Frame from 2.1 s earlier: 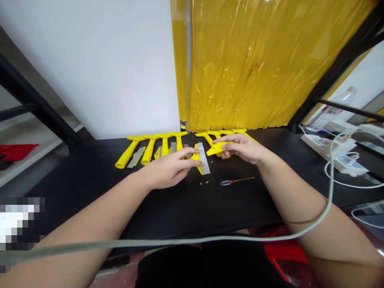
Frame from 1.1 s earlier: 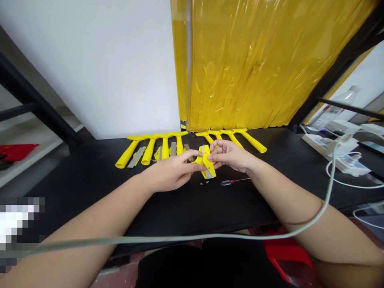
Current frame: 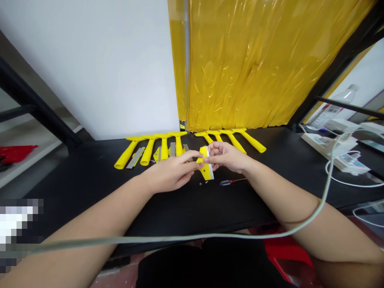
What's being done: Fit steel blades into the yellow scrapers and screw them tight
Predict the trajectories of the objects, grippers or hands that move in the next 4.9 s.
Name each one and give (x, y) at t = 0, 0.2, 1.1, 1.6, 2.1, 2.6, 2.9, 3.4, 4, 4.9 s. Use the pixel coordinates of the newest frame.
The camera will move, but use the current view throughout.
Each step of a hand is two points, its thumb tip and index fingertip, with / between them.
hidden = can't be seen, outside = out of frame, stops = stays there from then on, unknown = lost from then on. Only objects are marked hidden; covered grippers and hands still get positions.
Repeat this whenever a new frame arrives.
yellow scraper: (199, 162) (198, 162) (191, 158) (190, 158) (189, 156) (188, 156) (193, 160) (195, 163) (186, 152) (192, 153)
steel blade: (211, 166) (210, 166) (203, 157) (202, 158) (200, 155) (199, 155) (205, 162) (209, 165) (197, 151) (204, 151)
yellow clamp plate: (205, 163) (204, 163) (199, 157) (198, 158) (196, 156) (195, 156) (200, 160) (204, 164) (193, 153) (200, 153)
small metal nut: hidden hidden hidden hidden (205, 171) (207, 171) (204, 154) (201, 156) hidden hidden
small metal nut: (200, 184) (200, 184) (200, 184) (200, 184) (200, 184) (200, 184) (200, 184) (200, 184) (200, 184) (203, 159)
left hand: (191, 172)/(202, 169) (191, 172)/(203, 168) (185, 167)/(198, 168) (184, 167)/(197, 167) (183, 166)/(195, 166) (183, 165)/(194, 165) (186, 169)/(198, 169) (189, 172)/(202, 172) (181, 162)/(191, 163) (186, 164)/(200, 163)
right hand: (202, 161)/(208, 155) (203, 159)/(207, 155) (216, 161)/(216, 162) unknown

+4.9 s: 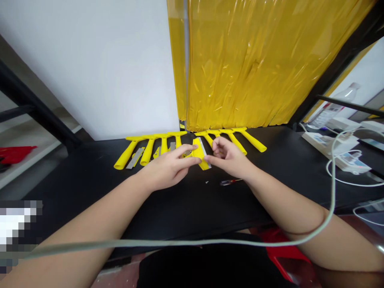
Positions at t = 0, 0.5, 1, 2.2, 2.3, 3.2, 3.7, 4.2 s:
yellow scraper: (192, 154) (191, 155) (189, 154) (178, 164) (178, 165) (177, 168) (177, 170) (177, 172)
steel blade: (205, 151) (203, 154) (201, 154) (197, 135) (198, 136) (199, 141) (204, 145) (207, 149)
small silver screw: (212, 161) (212, 161) (212, 161) (207, 147) (205, 148) (203, 156) (205, 161) hidden
left hand: (187, 165)/(200, 163) (185, 165)/(198, 165) (185, 165)/(197, 164) (190, 151)/(185, 141) (190, 152)/(186, 142) (190, 156)/(189, 146) (191, 158)/(191, 150) (192, 160)/(193, 154)

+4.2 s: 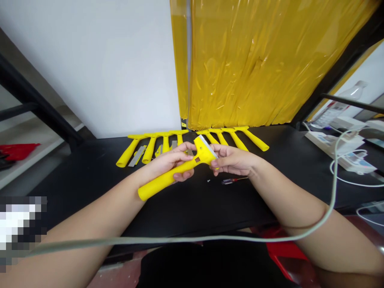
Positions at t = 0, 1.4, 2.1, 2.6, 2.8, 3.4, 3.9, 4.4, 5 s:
yellow scraper: (179, 170) (176, 165) (176, 165) (173, 163) (173, 163) (173, 162) (171, 160) (171, 160) (174, 163)
steel blade: (209, 147) (202, 142) (201, 140) (198, 139) (198, 139) (196, 138) (188, 133) stops
small screwdriver: (234, 180) (234, 180) (234, 180) (234, 180) (234, 180) (232, 179) (221, 132) (218, 137) (213, 144)
small silver screw: hidden hidden (207, 152) (202, 149) (202, 149) (199, 147) hidden hidden hidden
left hand: (194, 159)/(195, 153) (190, 154)/(189, 145) (188, 153)/(187, 143) (186, 150)/(183, 142) (185, 150)/(184, 142) (186, 149)/(183, 141) (184, 144)/(177, 138) (184, 144)/(177, 138) (188, 144)/(177, 139)
right hand: (211, 167)/(208, 156) (207, 158)/(210, 147) (211, 154)/(220, 151) unknown

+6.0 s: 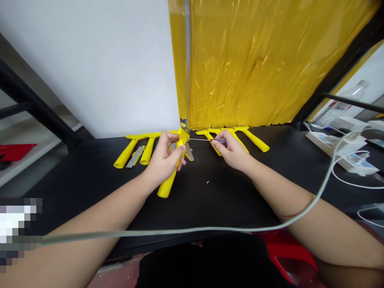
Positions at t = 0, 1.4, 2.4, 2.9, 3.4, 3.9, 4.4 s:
steel blade: (186, 133) (188, 130) (189, 131) (189, 132) (188, 131) (191, 136) (199, 140)
small screwdriver: (212, 141) (213, 143) (225, 172) (222, 176) stops
small silver screw: (208, 182) (208, 182) (208, 182) (208, 182) (208, 182) (207, 183) (202, 145)
left hand: (188, 146)/(176, 142) (190, 147)/(179, 143) (189, 148)/(183, 141) (189, 149)/(182, 141) (188, 147)/(179, 138) (187, 147)/(182, 140) (194, 156)/(191, 150)
right hand: (211, 142)/(215, 144) (211, 142)/(218, 152) (225, 172)/(237, 174) unknown

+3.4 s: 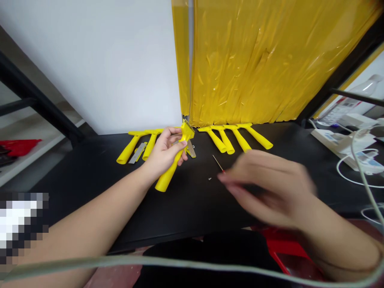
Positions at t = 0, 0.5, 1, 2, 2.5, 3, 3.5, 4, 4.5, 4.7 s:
steel blade: (190, 127) (192, 132) (201, 136) (205, 142) (188, 131) (189, 132) (189, 132) (189, 131) hidden hidden
small screwdriver: (220, 166) (220, 166) (220, 166) (220, 166) (220, 144) (216, 138) (215, 139) (216, 137) (212, 138) (212, 138)
small silver screw: (210, 178) (209, 180) (204, 141) (198, 142) hidden hidden hidden hidden hidden hidden
left hand: (190, 143)/(180, 134) (188, 143)/(184, 136) (196, 152)/(192, 146) (198, 152)/(192, 146) (186, 142)/(178, 135) stops
right hand: (225, 179)/(213, 178) (212, 180)/(213, 184) (205, 142)/(205, 142) (213, 161)/(224, 157) (218, 152)/(223, 152) (214, 143)/(217, 144) (214, 145)/(217, 143) (218, 132)/(219, 143) (211, 140)/(213, 143) (212, 136)/(215, 146)

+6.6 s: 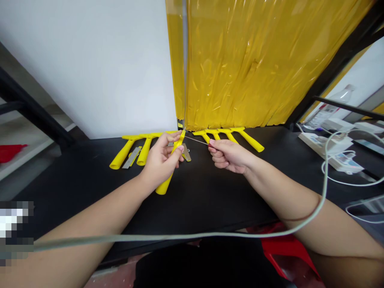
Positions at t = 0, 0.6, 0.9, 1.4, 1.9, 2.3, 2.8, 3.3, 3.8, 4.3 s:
yellow scraper: (172, 164) (169, 163) (169, 162) (170, 163) (177, 159) (183, 150) (197, 141) (195, 142) (196, 144) (193, 146)
steel blade: hidden (178, 127) (175, 127) (178, 129) (179, 130) (168, 123) (189, 130) (193, 131) (194, 130) (190, 131)
small screwdriver: (208, 145) (204, 178) stops
left hand: (185, 149)/(177, 145) (182, 144)/(170, 140) (179, 143)/(168, 139) (181, 144)/(170, 140) (177, 143)/(173, 142) (179, 141)/(168, 137) (174, 149)/(176, 147) (180, 157)/(182, 154) stops
right hand: (206, 141)/(216, 151) (208, 179)/(207, 178) unknown

